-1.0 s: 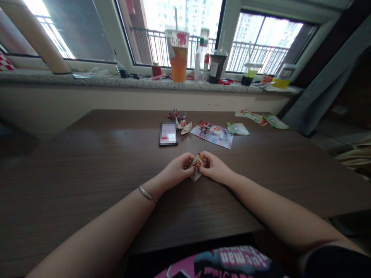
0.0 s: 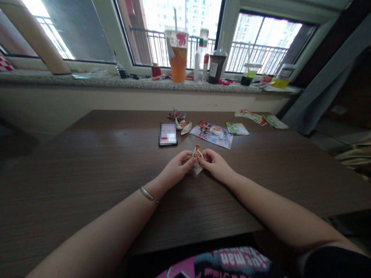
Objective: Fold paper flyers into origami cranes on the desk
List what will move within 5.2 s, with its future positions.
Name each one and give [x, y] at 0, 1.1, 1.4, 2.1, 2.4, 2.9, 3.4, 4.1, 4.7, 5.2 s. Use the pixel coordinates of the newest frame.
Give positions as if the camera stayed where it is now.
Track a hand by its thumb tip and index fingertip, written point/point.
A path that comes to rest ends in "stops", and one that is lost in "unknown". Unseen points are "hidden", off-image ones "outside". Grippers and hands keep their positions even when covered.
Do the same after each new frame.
partly folded paper flyer: [197, 160] [197, 159] [195, 162] [195, 169] [198, 167] [203, 160] stops
left hand: [200, 159]/[198, 158] [195, 160]/[198, 153] [194, 159]/[199, 156] [195, 162]/[198, 155] [196, 167]/[199, 152] [197, 174]/[205, 168] [199, 180]/[206, 169] [195, 180]/[201, 169] [195, 178]/[200, 170] [196, 178]/[199, 165]
right hand: [196, 160]/[199, 160] [199, 156]/[199, 156] [198, 159]/[201, 163] [196, 157]/[201, 158] [198, 156]/[202, 157] [203, 152]/[205, 152] [200, 155]/[200, 153] [198, 157]/[196, 150] [197, 152]/[198, 148] [197, 147]/[199, 146]

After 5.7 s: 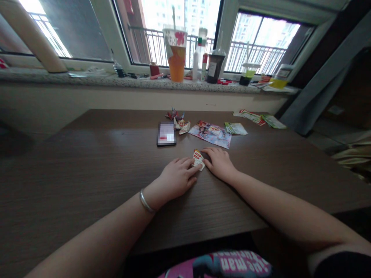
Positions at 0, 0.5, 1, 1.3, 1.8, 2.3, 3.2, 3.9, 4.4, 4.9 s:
partly folded paper flyer: [199, 161] [198, 159] [197, 161] [197, 165] [196, 168] stops
left hand: [197, 178]/[202, 166] [194, 180]/[203, 171] [193, 170]/[199, 165] [190, 168]/[195, 162] [190, 167]/[188, 166] [190, 169]/[186, 168] [189, 169]/[191, 168] [181, 168]/[180, 169] [180, 168]/[180, 169] [191, 169]/[190, 170]
right hand: [204, 159]/[201, 152] [203, 158]/[197, 154] [203, 159]/[201, 158] [200, 163]/[196, 159] [200, 173]/[198, 169] [203, 169]/[204, 169] [203, 169]/[202, 168] [207, 167]/[207, 168] [206, 166]/[207, 168] [201, 168]/[201, 169]

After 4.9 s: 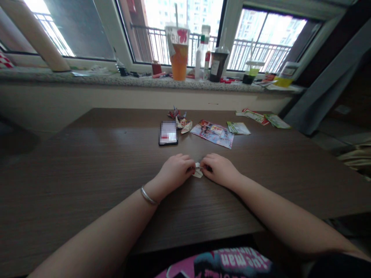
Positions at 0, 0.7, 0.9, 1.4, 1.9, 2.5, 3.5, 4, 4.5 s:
partly folded paper flyer: [198, 170] [196, 168] [196, 166] [196, 161] [197, 167] stops
left hand: [193, 170]/[192, 171] [187, 167]/[185, 169] [187, 166]/[186, 167] [188, 161]/[188, 160] [190, 168]/[193, 167] [189, 171]/[193, 172] [181, 171]/[180, 175] [177, 168]/[180, 170] [188, 174]/[192, 169]

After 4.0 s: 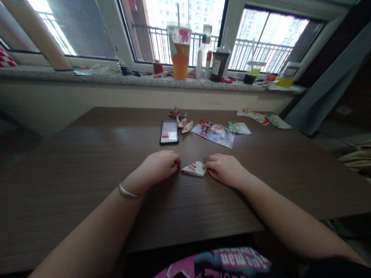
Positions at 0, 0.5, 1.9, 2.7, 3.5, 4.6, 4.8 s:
partly folded paper flyer: [195, 168] [196, 168] [193, 165] [195, 159] [198, 155] [200, 162] [197, 159]
left hand: [176, 166]/[179, 168] [187, 172]/[191, 168] [194, 158]/[188, 168] [197, 161]/[196, 165] [199, 169]/[199, 168] [197, 163]/[194, 169] [194, 160]/[192, 166]
right hand: [208, 170]/[205, 170] [204, 174]/[202, 169] [197, 169]/[201, 172] [195, 166]/[196, 169] [198, 161]/[204, 164] [202, 155]/[208, 165] [199, 161]/[201, 164]

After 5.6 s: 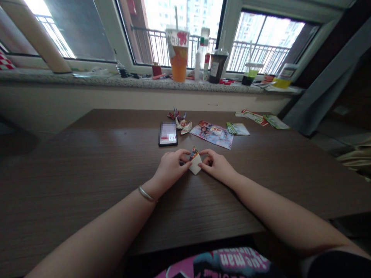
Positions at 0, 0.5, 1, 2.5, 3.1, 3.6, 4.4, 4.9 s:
partly folded paper flyer: [195, 161] [195, 163] [196, 163] [197, 168] [197, 169] [199, 167] [197, 169] [199, 171]
left hand: [191, 163]/[190, 155] [190, 166]/[190, 158] [190, 165]/[194, 163] [189, 169]/[194, 171] [186, 170]/[190, 172] [193, 174]/[198, 172] [190, 170]/[192, 164] [192, 175]/[198, 161]
right hand: [200, 165]/[199, 156] [198, 167]/[198, 159] [200, 166]/[199, 165] [205, 169]/[198, 169] [207, 170]/[203, 170] [204, 173]/[200, 164] [204, 174]/[198, 164] [203, 176]/[199, 167]

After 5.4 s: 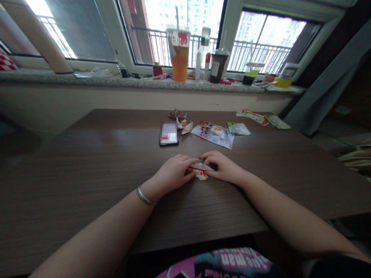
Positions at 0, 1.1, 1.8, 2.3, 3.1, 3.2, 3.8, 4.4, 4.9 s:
left hand: [195, 173]/[199, 162] [195, 169]/[198, 159] [192, 168]/[197, 168] [195, 180]/[198, 176] [191, 172]/[197, 175] [189, 170]/[194, 172] [190, 167]/[191, 162] [191, 166]/[192, 159] [195, 165]/[194, 156]
right hand: [205, 173]/[205, 170] [205, 165]/[204, 163] [210, 167]/[205, 167] [207, 178]/[206, 174] [205, 171]/[203, 173] [205, 170]/[202, 172] [201, 171]/[202, 172] [201, 166]/[201, 160] [203, 166]/[202, 156]

